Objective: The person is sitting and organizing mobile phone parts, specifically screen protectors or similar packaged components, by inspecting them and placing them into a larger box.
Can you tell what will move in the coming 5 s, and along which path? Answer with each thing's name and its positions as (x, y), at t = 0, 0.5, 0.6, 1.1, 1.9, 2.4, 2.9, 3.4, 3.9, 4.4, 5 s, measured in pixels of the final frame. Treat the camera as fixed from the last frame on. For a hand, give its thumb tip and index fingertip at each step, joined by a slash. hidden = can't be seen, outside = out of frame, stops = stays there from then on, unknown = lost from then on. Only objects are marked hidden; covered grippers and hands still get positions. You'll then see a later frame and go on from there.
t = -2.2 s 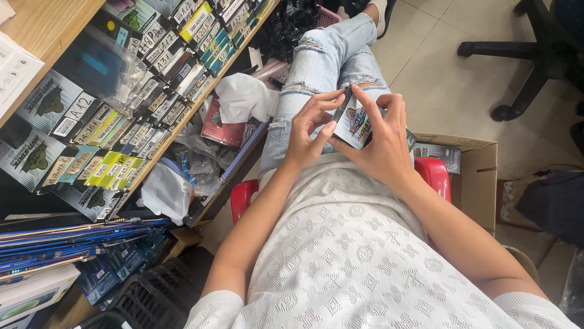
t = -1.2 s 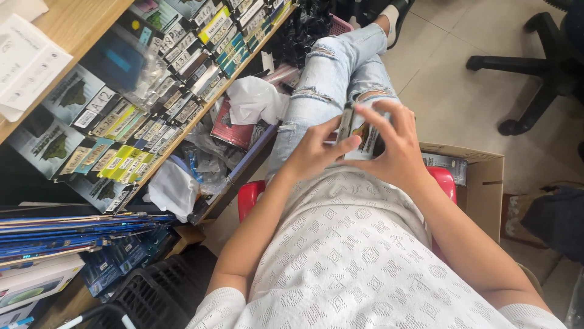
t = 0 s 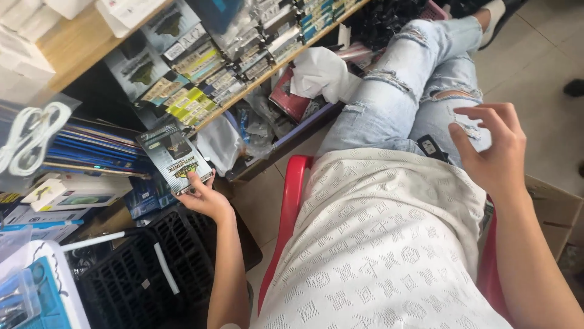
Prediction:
anti-static screen protector box with white label: (175, 157) (166, 138) (160, 125) stops
anti-static screen protector box with green sticker: hidden hidden hidden hidden (486, 193) (495, 191) (551, 191) (507, 90) (517, 91) (509, 92) (537, 84)
left hand: (189, 176)/(169, 187) (170, 152)/(176, 152) (165, 144)/(197, 147) (156, 128)/(191, 146) (472, 94)/(466, 113) (459, 106)/(460, 115) (457, 105)/(460, 113) (451, 87)/(453, 99) (456, 102)/(454, 108) (446, 100)/(449, 103) (443, 102)/(437, 79)
right hand: (452, 125)/(456, 113) (454, 126)/(454, 114) (456, 126)/(458, 114) (492, 133)/(495, 122) (492, 210)/(493, 214) (502, 194)/(487, 208) (561, 195)/(546, 203) (528, 87)/(515, 98) (538, 92)/(526, 104) (532, 93)/(518, 104) (547, 93)/(541, 98)

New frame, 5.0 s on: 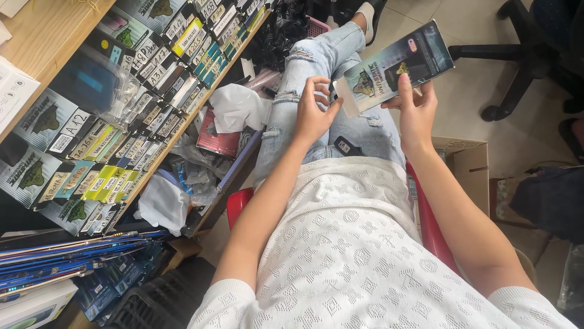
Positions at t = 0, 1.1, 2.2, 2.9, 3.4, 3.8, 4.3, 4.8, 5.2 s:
anti-static screen protector box with green sticker: (397, 67) (364, 101) (479, 72) (460, 185) hidden hidden hidden hidden hidden
stack of white sleeved screen protectors: hidden hidden (353, 90) (325, 108) (319, 107) (312, 110) (314, 116) (348, 128) (341, 122)
left hand: (340, 101)/(328, 84) (346, 89)/(363, 100) (330, 86)/(330, 84) (315, 80)/(333, 88) (331, 93)/(320, 83) (317, 94)/(332, 89) (322, 92)/(354, 101) (361, 114)/(370, 117) (351, 112)/(345, 110)
right hand: (403, 73)/(404, 78) (337, 120)/(363, 72) (476, 69)/(467, 79) (452, 180)/(472, 176) (435, 206)/(448, 209) (450, 110)/(461, 104) (338, 106)/(337, 89) (361, 97)/(366, 81) (363, 100)/(371, 82)

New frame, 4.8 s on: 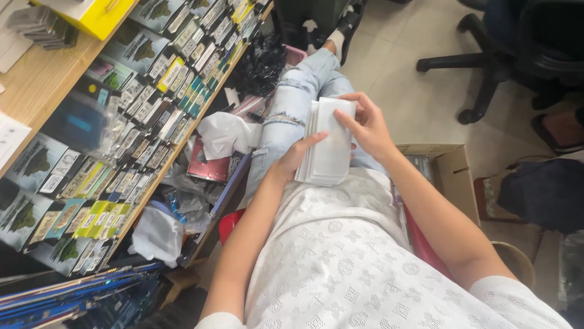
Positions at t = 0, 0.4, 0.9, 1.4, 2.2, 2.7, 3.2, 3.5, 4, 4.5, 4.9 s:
stack of white sleeved screen protectors: (326, 143) (320, 137) (317, 142) (311, 140) (316, 151) (318, 155) (322, 157) (322, 157) (320, 150) stops
single white protector sleeve: hidden hidden (323, 145) (338, 121) (325, 133) (329, 138) (335, 139) (335, 138) (328, 126) (327, 129) (324, 128)
black screen protector with gold print: hidden hidden hidden hidden hidden hidden (338, 134) (351, 113) (389, 73) (347, 104) (342, 106)
left hand: (335, 129)/(347, 131) (327, 127)/(324, 127) (328, 126)/(326, 124) (311, 120)/(309, 124) (326, 135)/(330, 128) (330, 140)/(334, 139) (335, 145)/(335, 146) (336, 144)/(338, 144) (321, 130)/(329, 132) (325, 131)/(331, 136) (326, 131)/(331, 136)
right hand: (333, 114)/(336, 99) (338, 116)/(343, 99) (330, 123)/(333, 114) (359, 102)/(360, 93) (344, 109)/(345, 101) (340, 112)/(341, 114) (351, 104)/(354, 111) (372, 90)/(371, 99) (408, 80)/(400, 82) (362, 94)/(356, 103) (359, 97)/(367, 71)

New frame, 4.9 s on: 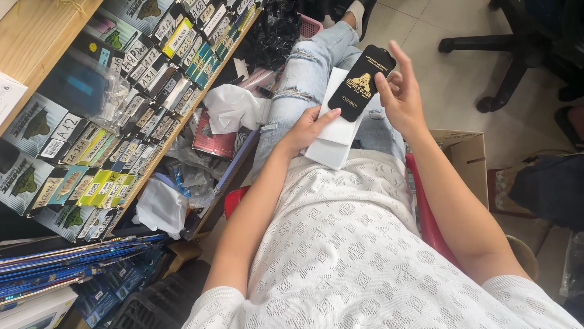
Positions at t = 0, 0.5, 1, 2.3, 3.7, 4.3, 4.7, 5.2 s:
black screen protector with gold print: (362, 83) (353, 73) (362, 87) (358, 81) (353, 76) (359, 85) stops
left hand: (344, 110)/(348, 115) (334, 102)/(339, 109) (339, 113)/(347, 115) (335, 107)/(338, 113) (333, 102)/(335, 109) (336, 109)/(344, 112) (336, 109)/(345, 113) (336, 108)/(340, 113)
right hand: (382, 75)/(394, 45) (348, 110)/(332, 100) (381, 73)/(384, 44) (354, 99)/(339, 91) (347, 111)/(337, 90) (356, 94)/(348, 69) (361, 87)/(353, 67) (346, 105)/(333, 96)

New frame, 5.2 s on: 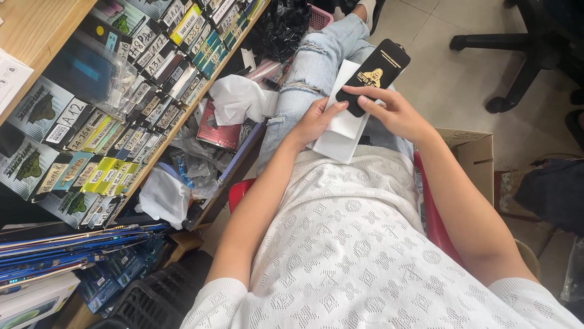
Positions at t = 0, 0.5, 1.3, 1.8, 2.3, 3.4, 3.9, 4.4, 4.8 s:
right hand: (359, 100)/(346, 89) (368, 91)/(361, 64) (358, 108)/(349, 84) (383, 76)/(380, 52) (361, 105)/(348, 93) (372, 81)/(363, 63) (356, 107)/(345, 84) (381, 77)/(384, 46) (363, 103)/(349, 81)

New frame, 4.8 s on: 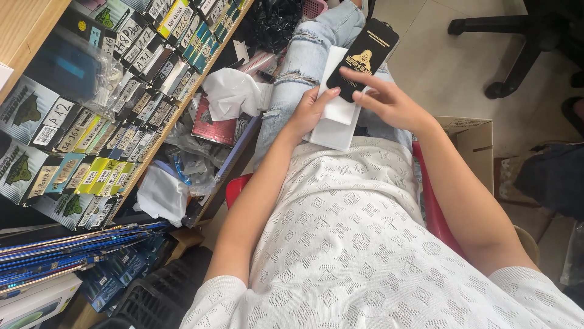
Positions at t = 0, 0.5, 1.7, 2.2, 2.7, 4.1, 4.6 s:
single white protector sleeve: (341, 87) (344, 91) (347, 98) (350, 98) (341, 112) stops
black screen protector with gold print: (363, 60) (365, 67) (370, 70) (371, 70) (358, 86) (390, 46) (370, 69)
left hand: (337, 90)/(337, 96) (339, 93)/(347, 96) (350, 93)/(354, 102) (353, 93)/(353, 103) (340, 79)/(352, 99) (344, 91)/(350, 93) (345, 91)/(352, 93)
right hand: (355, 95)/(341, 72) (381, 62)/(395, 24) (382, 65)/(403, 27) (379, 66)/(380, 52) (360, 81)/(361, 73) (401, 48)/(402, 42) (381, 63)/(378, 56)

